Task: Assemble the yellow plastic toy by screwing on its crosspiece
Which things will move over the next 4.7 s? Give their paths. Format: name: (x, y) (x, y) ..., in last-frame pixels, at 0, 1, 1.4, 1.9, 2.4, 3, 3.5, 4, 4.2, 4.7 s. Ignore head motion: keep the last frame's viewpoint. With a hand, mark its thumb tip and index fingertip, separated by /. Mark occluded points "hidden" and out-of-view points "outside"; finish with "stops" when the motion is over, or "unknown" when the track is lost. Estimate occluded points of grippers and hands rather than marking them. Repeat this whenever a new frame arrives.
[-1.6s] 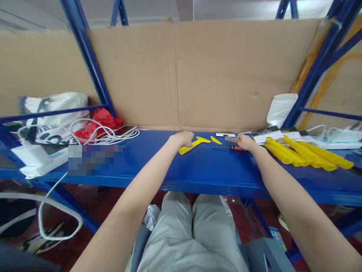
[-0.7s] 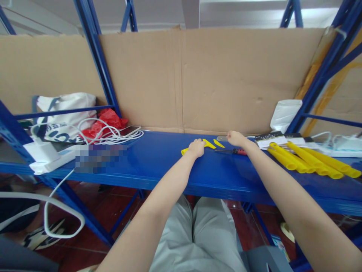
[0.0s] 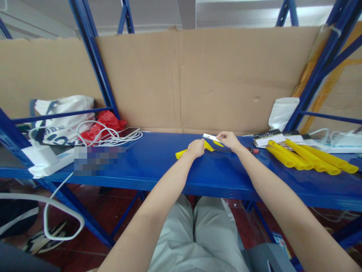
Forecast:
metal scraper blade: (211, 138) (212, 138) (212, 138) (212, 139) (212, 140) (213, 141) (217, 142) (220, 146) (220, 146) (211, 145)
left hand: (204, 147)/(203, 145) (206, 145)/(211, 141) (206, 145)/(212, 140) (207, 145)/(212, 139) (206, 145)/(212, 140) (207, 145)/(213, 142) (210, 146)/(217, 145) (212, 148)/(218, 144) (213, 148)/(219, 145) (206, 148)/(210, 145)
right hand: (217, 137)/(216, 140) (213, 141)/(217, 144) (212, 142)/(214, 144) (212, 141)/(214, 143) (211, 143)/(213, 144) (212, 147)/(215, 145) (215, 141)/(216, 141) (215, 141)/(216, 142) (214, 142)/(217, 142) (222, 141)/(219, 139)

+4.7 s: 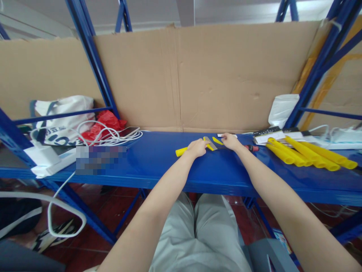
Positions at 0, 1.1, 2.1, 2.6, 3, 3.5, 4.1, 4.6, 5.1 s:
right hand: (222, 139)/(219, 137) (224, 144)/(223, 143) (219, 135)/(218, 136) (223, 141)/(223, 136) (220, 141)/(221, 138) (213, 143)/(216, 147) (215, 140)/(215, 140) (212, 137)/(218, 139) (212, 138)/(216, 141)

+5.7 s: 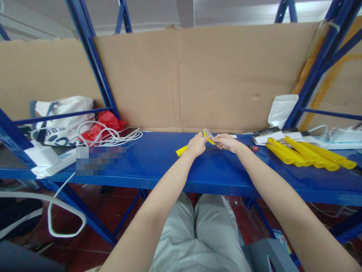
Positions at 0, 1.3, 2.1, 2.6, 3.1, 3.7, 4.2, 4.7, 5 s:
metal scraper blade: (209, 135) (209, 136) (220, 143) (220, 143) (218, 139) (210, 134) stops
left hand: (206, 141)/(211, 137) (205, 141)/(210, 137) (210, 146)/(219, 142) (210, 146)/(220, 142) (208, 144)/(219, 140) (205, 140)/(212, 135) stops
right hand: (210, 139)/(213, 141) (210, 138)/(214, 141) (212, 138)/(216, 139) (212, 135)/(216, 138) (214, 135)/(216, 137) (212, 139)/(213, 140) (212, 138)/(212, 140) (218, 144)/(221, 147) (216, 144)/(220, 148)

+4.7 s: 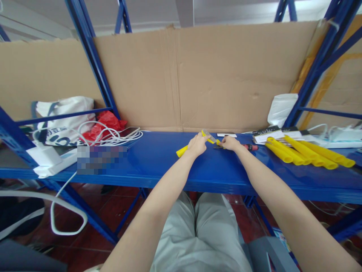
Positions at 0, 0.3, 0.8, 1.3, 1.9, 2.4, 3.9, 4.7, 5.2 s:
yellow plastic crosspiece plate: (218, 143) (218, 142) (218, 143) (217, 144) (218, 142) (218, 138) (213, 138) stops

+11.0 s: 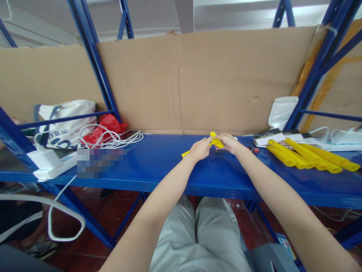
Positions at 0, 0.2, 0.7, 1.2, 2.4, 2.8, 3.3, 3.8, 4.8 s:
yellow plastic crosspiece plate: (217, 140) (218, 140) (218, 144) (217, 145) (217, 141) (217, 140) (219, 140) (219, 141) (221, 147)
red and black screwdriver: (250, 150) (250, 150) (250, 150) hidden hidden (222, 148) stops
left hand: (209, 147)/(214, 138) (210, 147)/(216, 139) (210, 149)/(216, 144) (210, 150)/(215, 145) (209, 146)/(214, 141) (210, 145)/(214, 140) (210, 146)/(215, 141) (211, 147)/(215, 142) (213, 151)/(218, 147)
right hand: (213, 137)/(213, 137) (215, 137)/(213, 137) (229, 140)/(227, 141) unknown

